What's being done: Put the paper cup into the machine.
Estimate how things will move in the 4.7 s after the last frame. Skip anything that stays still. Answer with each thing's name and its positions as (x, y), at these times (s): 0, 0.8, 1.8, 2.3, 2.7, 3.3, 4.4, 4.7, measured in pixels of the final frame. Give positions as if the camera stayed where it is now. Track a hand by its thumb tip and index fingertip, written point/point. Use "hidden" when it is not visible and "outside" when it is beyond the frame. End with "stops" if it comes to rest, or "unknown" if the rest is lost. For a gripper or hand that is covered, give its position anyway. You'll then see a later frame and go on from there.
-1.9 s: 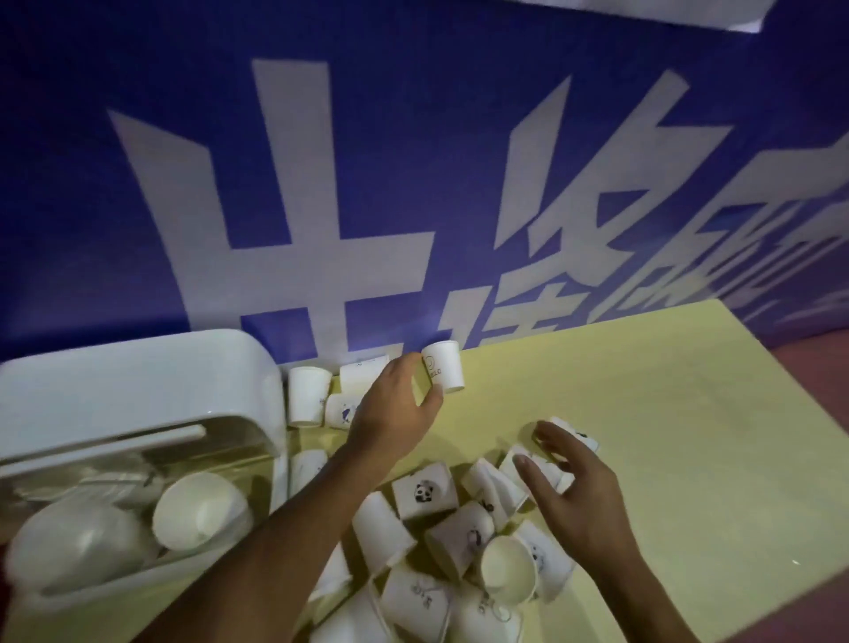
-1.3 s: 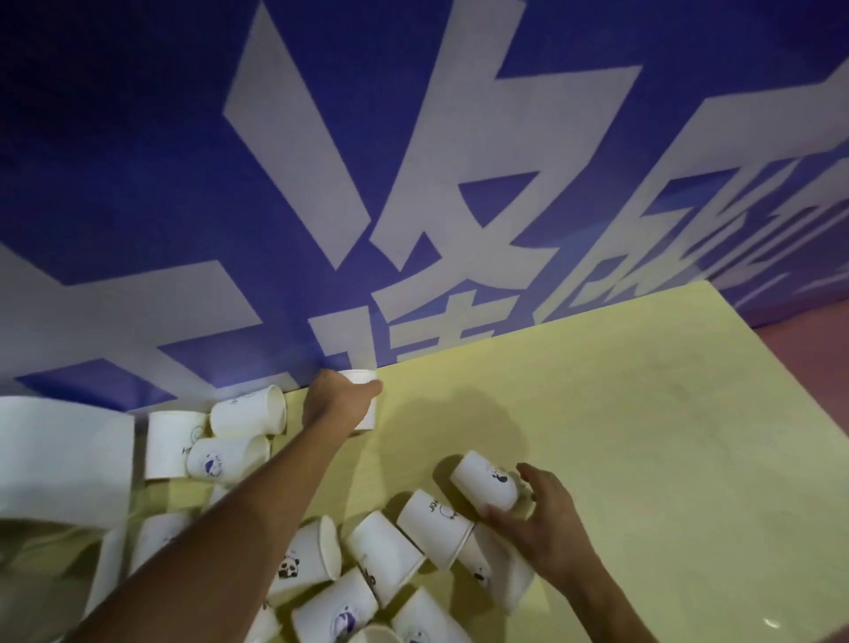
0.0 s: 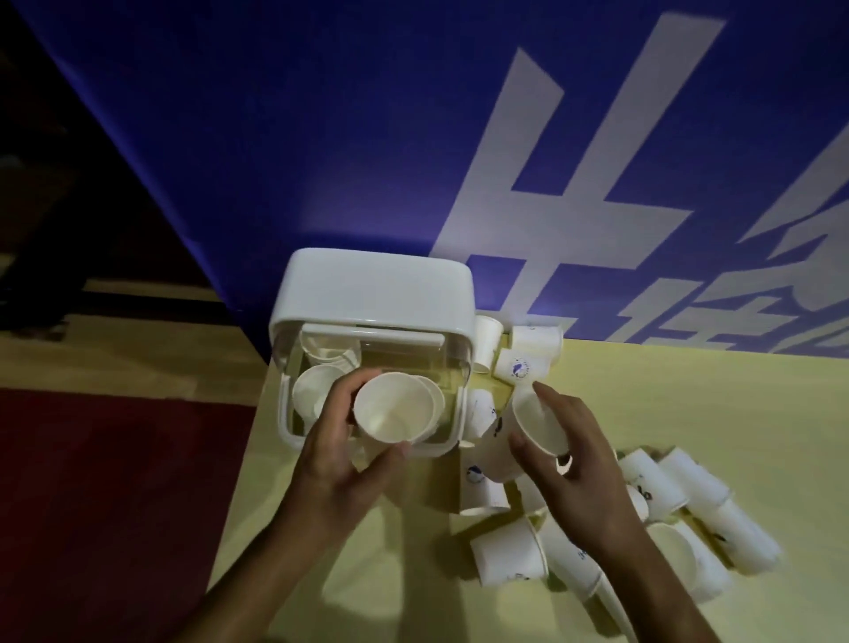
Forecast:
paper cup with smiley print: (393, 410) (417, 398) hidden hidden hidden hidden hidden hidden
paper cup with dark print: (523, 431) (496, 431) (423, 397) (418, 402) (411, 405) stops
white paper cup: (694, 479) (694, 479) (694, 479) (694, 479) (694, 479) (690, 478) (711, 451) (680, 395)
paper cup with blue logo: (740, 536) (740, 536) (740, 536) (740, 536) (740, 536) (740, 536) (807, 514) (813, 447)
left hand: (408, 440)/(386, 376) (433, 425)/(407, 365) (390, 382)/(406, 359) (387, 393)/(405, 368) (403, 397)/(399, 364) (690, 483)/(699, 446) (759, 482)/(768, 422) (753, 436)/(727, 358)
right hand: (517, 436)/(531, 387) (475, 456)/(508, 388) (391, 422)/(424, 362) (391, 426)/(419, 372) (413, 433)/(447, 373) (815, 539)/(822, 517) (802, 551)/(842, 519) (811, 476)/outside

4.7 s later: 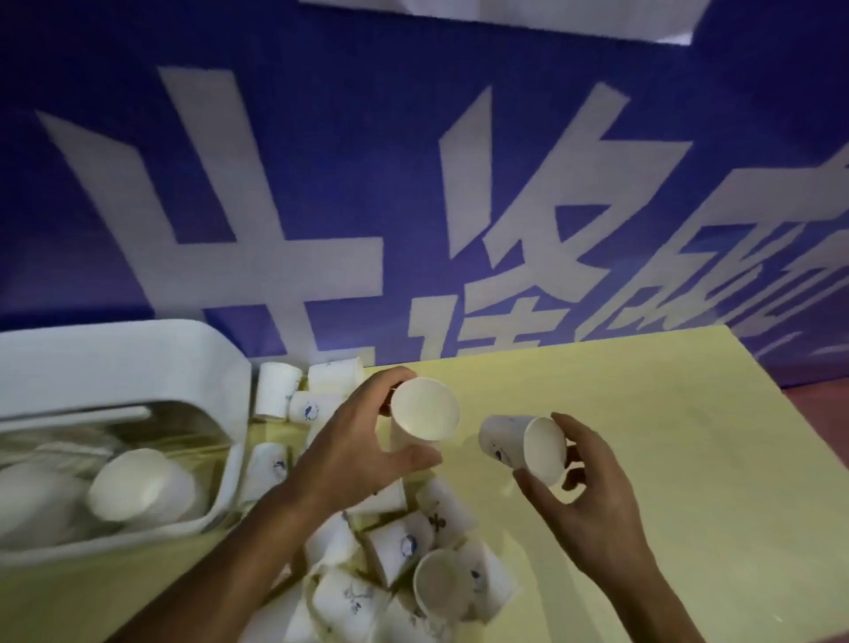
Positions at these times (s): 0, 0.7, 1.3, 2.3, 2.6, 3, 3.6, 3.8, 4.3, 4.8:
white paper cup: (423, 415) (2, 500) (94, 489) hidden hidden hidden hidden hidden hidden hidden
paper cup with blue logo: (523, 445) (118, 504) (138, 485) (40, 487) (73, 484) (80, 490) (81, 490) (101, 480) (119, 431) (92, 431)
stack of paper cups: (159, 491) (159, 491) hidden hidden hidden hidden (147, 496) (160, 489) (170, 437) (161, 433)
left hand: (440, 454)/(417, 378) (44, 535)/(9, 454) (123, 519)/(94, 449) (37, 478)/(78, 446) (62, 482)/(93, 449) (78, 487)/(106, 456) (76, 500)/(115, 490) (100, 494)/(126, 500) (107, 433)/(140, 449) (81, 513)/(125, 472)
right hand: (519, 477)/(549, 424) (123, 538)/(184, 457) (149, 514)/(207, 436) (36, 518)/(95, 440) (72, 517)/(112, 438) (72, 521)/(120, 452) (81, 542)/(169, 464) (109, 519)/(171, 474) (134, 451)/(183, 424) (212, 502)/(242, 471)

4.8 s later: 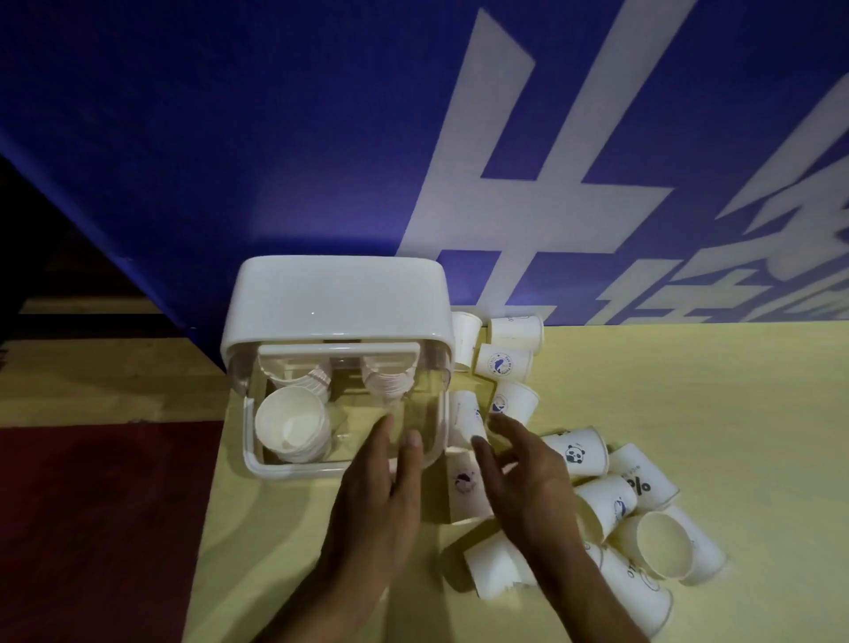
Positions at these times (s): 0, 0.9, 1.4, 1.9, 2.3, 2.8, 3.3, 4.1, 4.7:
paper cup with percent sign: (643, 477) (641, 488) (672, 437) (415, 451) (377, 434) (390, 422) (394, 427) hidden hidden
paper cup with blue logo: (700, 548) (700, 548) (727, 524) (549, 451) (460, 449) (478, 442) (469, 437) (401, 423) (396, 429)
left hand: (415, 437)/(401, 403) (622, 470)/(665, 475) (659, 465)/(698, 400) (437, 488)/(392, 407) (401, 463)/(362, 394) (405, 454)/(376, 388) (424, 454)/(389, 402) (365, 417)/(369, 397) (364, 432)/(377, 403)
right hand: (474, 441)/(488, 414) (708, 613)/(723, 545) (721, 564)/(756, 519) (552, 497)/(576, 431) (454, 483)/(481, 418) (476, 477)/(499, 411) (463, 462)/(488, 403) (383, 448)/(410, 390) (377, 456)/(404, 403)

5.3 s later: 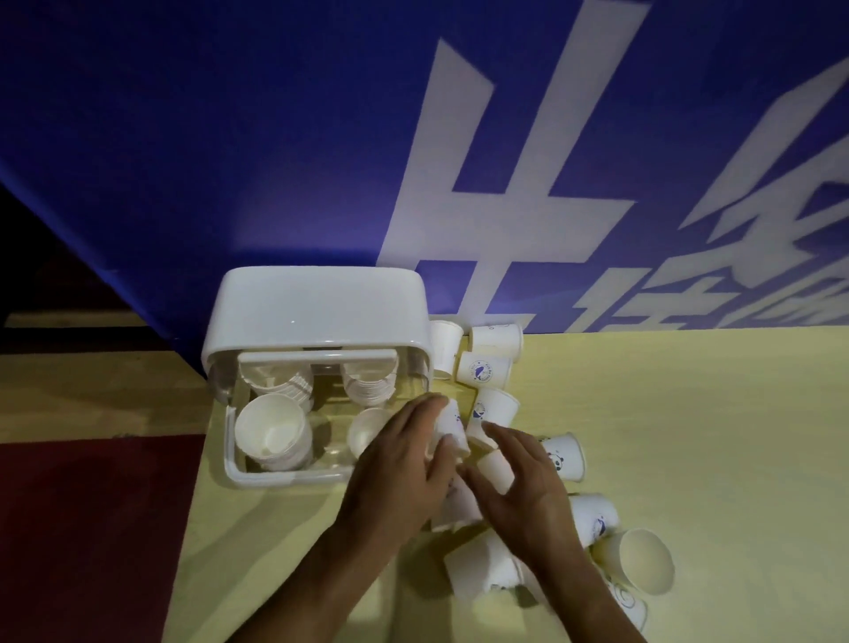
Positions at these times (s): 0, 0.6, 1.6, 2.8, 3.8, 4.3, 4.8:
paper cup with blue logo: (484, 370) (495, 377) (469, 379) (374, 431) hidden hidden hidden
paper cup with smiley print: (496, 339) (496, 339) (541, 355) (463, 441) (383, 428) (375, 432) (371, 433)
left hand: (450, 435)/(445, 394) (479, 378)/(500, 357) (503, 410)/(459, 346) (390, 455)/(365, 401) (352, 428)/(360, 399) (351, 436)/(358, 413) (479, 435)/(470, 393)
right hand: (464, 465)/(483, 425) (599, 428)/(607, 400) (539, 373)/(551, 331) (452, 474)/(476, 408) (360, 455)/(384, 396) (352, 461)/(379, 407) (524, 468)/(529, 441)

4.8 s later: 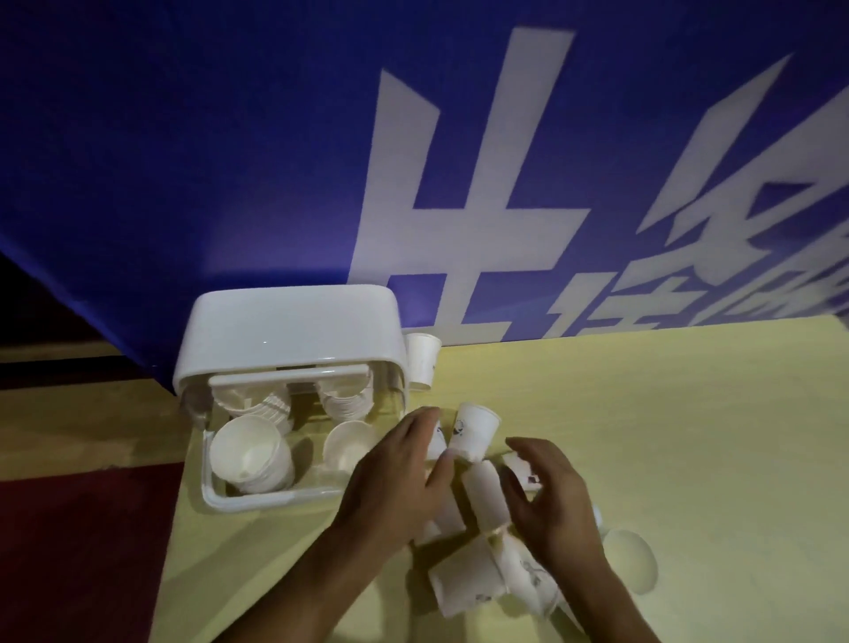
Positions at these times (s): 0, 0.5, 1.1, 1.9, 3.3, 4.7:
paper cup with blue logo: (474, 431) (486, 426) (457, 411) (379, 437) (355, 448) hidden
paper cup with line drawing: (422, 358) (422, 358) (423, 358) (485, 376) (440, 455) (351, 445)
left hand: (453, 444)/(444, 403) (500, 432)/(477, 401) (481, 411)/(440, 372) (412, 453)/(369, 404) (376, 465)/(340, 421) (361, 470)/(357, 435)
right hand: (503, 475)/(506, 447) (606, 454)/(609, 430) (423, 330)/(432, 348) (471, 382)/(490, 349) (424, 491)/(449, 429) (396, 474)/(415, 433)

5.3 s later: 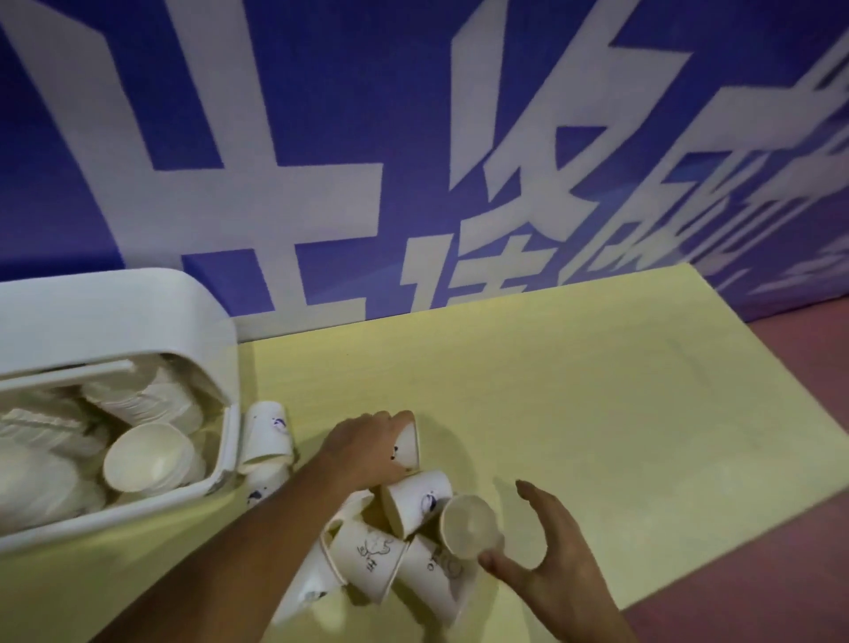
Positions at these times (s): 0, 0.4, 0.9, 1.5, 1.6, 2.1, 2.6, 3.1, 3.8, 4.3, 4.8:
paper cup with panda print: (397, 443) (423, 392) (276, 447) (12, 532) (5, 537) outside (4, 512) (94, 443) (144, 453) stops
white paper cup: (467, 526) (468, 519) (420, 424) (122, 435) (93, 435) (99, 451) (120, 446) hidden hidden hidden hidden
paper cup with blue logo: (417, 501) (417, 501) (417, 501) (417, 501) (417, 501) (417, 501) (417, 501) (417, 501) (417, 501) (417, 501) (431, 484)
left hand: (405, 466)/(411, 414) (453, 422)/(414, 353) (307, 476)/(260, 412) (64, 562)/outside (53, 571)/outside (27, 584)/outside (38, 555)/outside (122, 465)/(66, 404) (167, 476)/(124, 418) (369, 473)/(364, 412) (433, 508)/(417, 462)
right hand: (476, 567)/(510, 487) (460, 576)/(477, 483) (399, 469)/(423, 393) (98, 486)/(123, 401) (64, 484)/(99, 400) (55, 497)/(126, 405) (115, 490)/(156, 416) (112, 452)/(123, 400) (142, 464)/(166, 416) (458, 482)/(449, 451) (463, 641)/(495, 538)

